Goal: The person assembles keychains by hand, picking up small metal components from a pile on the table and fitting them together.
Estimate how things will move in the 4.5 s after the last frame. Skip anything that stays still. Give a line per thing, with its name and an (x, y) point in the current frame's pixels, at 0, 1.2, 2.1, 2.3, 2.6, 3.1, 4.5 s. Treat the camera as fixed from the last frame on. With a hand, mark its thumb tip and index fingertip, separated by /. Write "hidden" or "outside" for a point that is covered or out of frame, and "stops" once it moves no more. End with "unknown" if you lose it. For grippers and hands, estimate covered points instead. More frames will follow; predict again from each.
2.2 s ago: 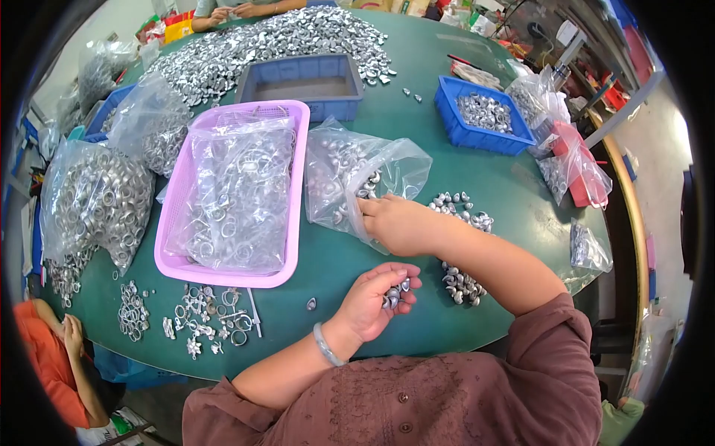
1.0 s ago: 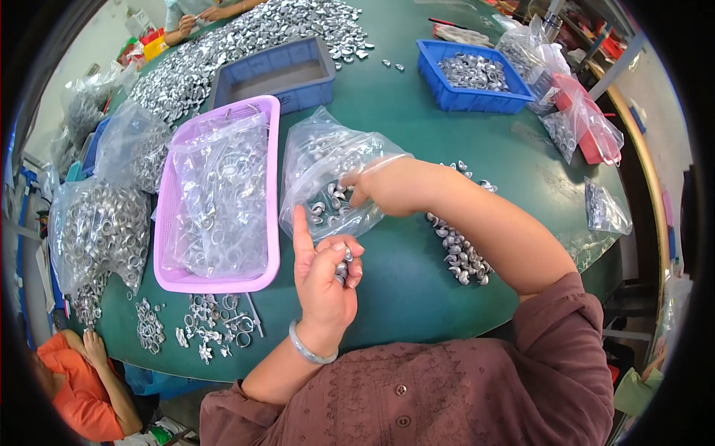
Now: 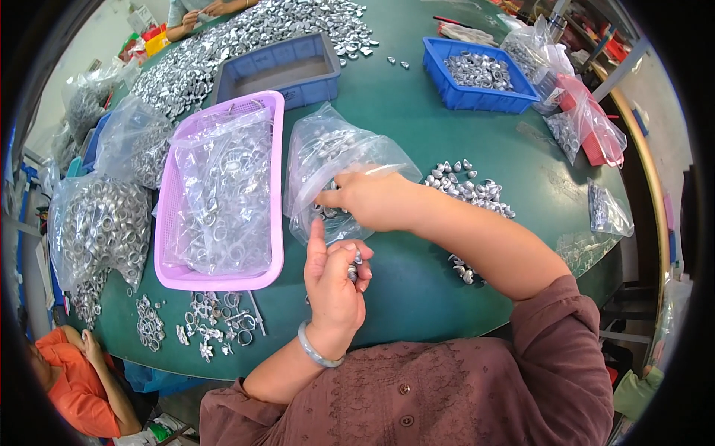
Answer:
clear plastic bag of silver pieces: (341, 167) (337, 169) (345, 163) (343, 162) (342, 157) (340, 164) (353, 148)
handful of silver metal pieces: (354, 265) (340, 259) (349, 256) (348, 255) (348, 255) (345, 256) hidden
left hand: (348, 245)/(321, 223) (332, 239)/(303, 216) (346, 239)/(301, 196) (343, 238)/(298, 195) (342, 237)/(298, 194) (342, 237)/(296, 196) (362, 104)/(356, 98)
right hand: (352, 206)/(325, 198) (352, 185)/(323, 181) (370, 141)/(345, 143) (354, 133)/(334, 131) (346, 126)/(320, 123) (334, 146)/(323, 146) (417, 127)/(416, 126)

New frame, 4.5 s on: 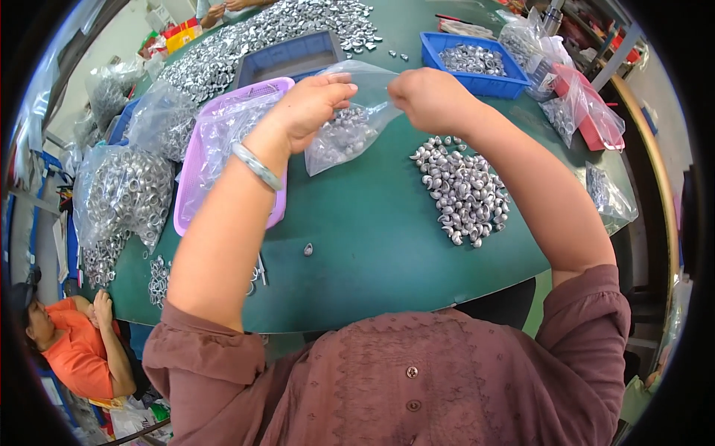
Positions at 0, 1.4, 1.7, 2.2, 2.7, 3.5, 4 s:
clear plastic bag of silver pieces: (349, 120) (334, 113) (340, 111) stops
left hand: (352, 81)/(352, 80) (302, 100)/(323, 92) (339, 183)/(365, 166) (319, 251)/(311, 224) (332, 257)/(331, 234) (387, 258)/(390, 236) (431, 246)/(430, 244)
right hand: (402, 102)/(402, 101) (428, 117)/(415, 98) (445, 195)/(441, 177) (420, 170)/(423, 163) (344, 254)/(343, 249) (467, 254)/(465, 238) (466, 251)/(467, 243)

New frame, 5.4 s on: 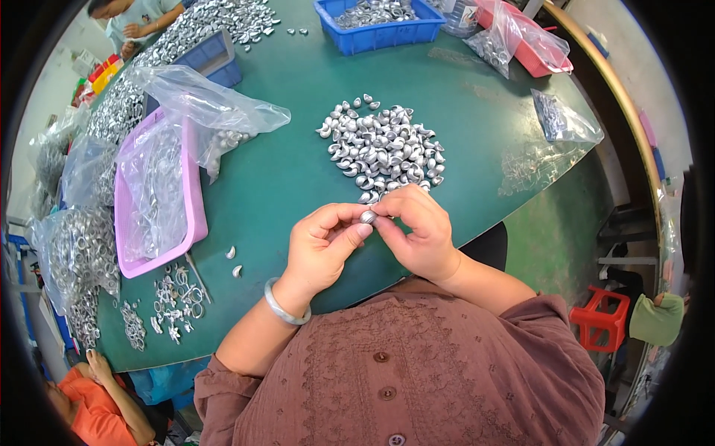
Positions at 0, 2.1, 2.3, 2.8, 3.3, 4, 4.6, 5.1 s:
silver teardrop piece: (368, 216) (348, 213) (349, 211) (362, 216) (362, 217) (319, 211) hidden hidden
left hand: (366, 226)/(370, 209) (339, 208)/(359, 209) (339, 206)/(359, 205) (350, 216)/(363, 202) (355, 222)/(360, 214) (304, 192)/(332, 184) (346, 207)/(364, 212) (363, 229)/(363, 218)
right hand: (382, 214)/(382, 211) (376, 224)/(379, 204) (372, 226)/(375, 208) (367, 227)/(371, 217) (383, 217)/(383, 207) (376, 218)/(372, 204) (376, 209)/(371, 205) (379, 225)/(375, 217)

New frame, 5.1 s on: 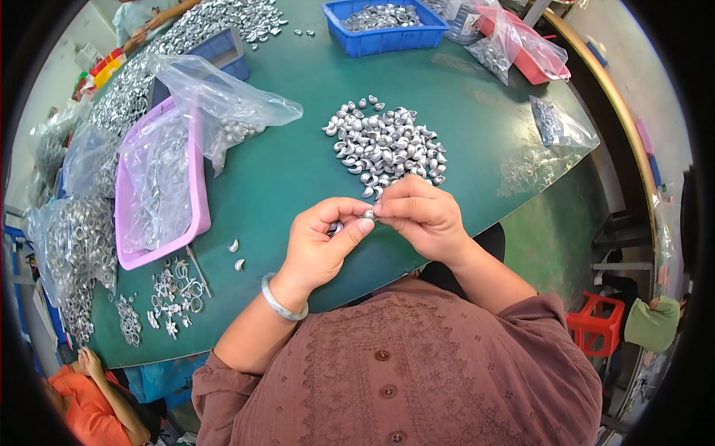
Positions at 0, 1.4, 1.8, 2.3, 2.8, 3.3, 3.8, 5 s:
silver teardrop piece: (369, 214) (345, 210) (346, 216) hidden hidden hidden hidden hidden
silver teardrop piece: hidden (378, 209) (391, 203) (372, 213) (361, 214) (368, 220) (354, 215) hidden
left hand: (368, 223)/(370, 212) (336, 202)/(347, 216) (340, 206)/(356, 205) (365, 214)/(369, 210) (350, 209)/(362, 208) (356, 211)/(368, 220) (343, 206)/(360, 214) (352, 206)/(363, 207)
right hand: (384, 220)/(381, 212) (383, 220)/(384, 206) (396, 211)/(390, 198) (378, 222)/(374, 207) (380, 229)/(377, 208) (381, 221)/(375, 214) (409, 199)/(407, 191) (394, 214)/(396, 202)

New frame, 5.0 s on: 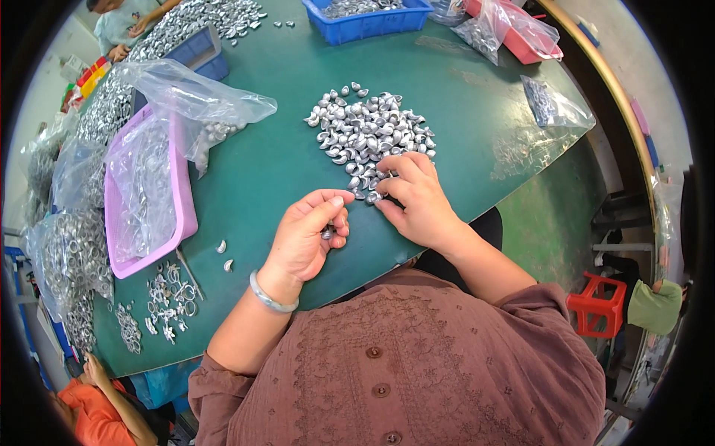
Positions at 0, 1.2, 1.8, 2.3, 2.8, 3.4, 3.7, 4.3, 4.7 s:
silver teardrop piece: (374, 197) (364, 206) (359, 206) (357, 204) (352, 202) (349, 207) stops
left hand: (338, 198)/(349, 199) (358, 215)/(360, 210) (353, 213)/(358, 203) (349, 209)/(354, 195) (341, 196)/(349, 207) (337, 194)/(346, 212) stops
right hand: (383, 203)/(383, 191) (369, 214)/(371, 202) (363, 212)/(372, 202) (362, 213)/(365, 195) (361, 211)/(360, 206) (363, 210)/(354, 208) (362, 213)/(356, 212) (365, 211)/(355, 213) (362, 217)/(356, 211)

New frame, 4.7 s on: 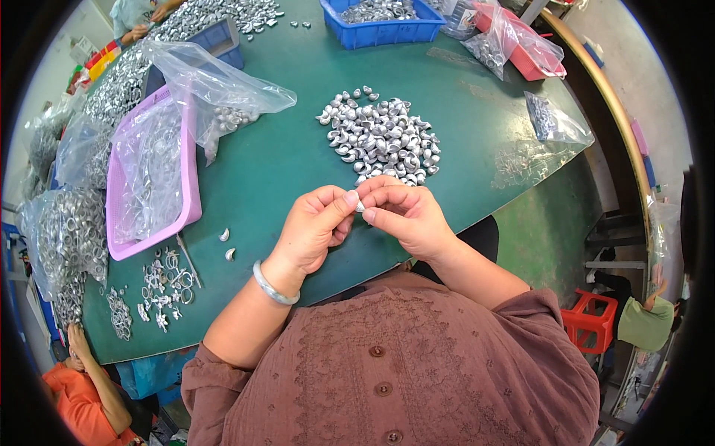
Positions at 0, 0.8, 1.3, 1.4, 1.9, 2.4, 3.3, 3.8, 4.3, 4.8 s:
silver teardrop piece: (360, 206) (363, 198) (352, 198) (345, 196) (351, 197) (351, 201) (355, 202) (334, 192) hidden hidden
silver teardrop piece: hidden hidden hidden hidden hidden hidden hidden (370, 227) (373, 211) (369, 203)
left hand: (351, 191)/(352, 208) (354, 195)/(359, 200) (345, 199)/(360, 189) (337, 194)/(357, 185) (339, 188)/(349, 199) (340, 186)/(339, 205) (341, 187)/(346, 209) (326, 183)/(333, 200) (328, 191)/(345, 187) (368, 211)/(368, 206)
right hand: (369, 213)/(364, 207) (373, 208)/(371, 202) (372, 212)/(372, 201) (370, 214)/(372, 201) (366, 207)/(362, 197) (361, 210)/(359, 203) (366, 202)/(359, 203) (381, 229)/(373, 215) (381, 215)/(376, 211) (379, 209)/(377, 196)

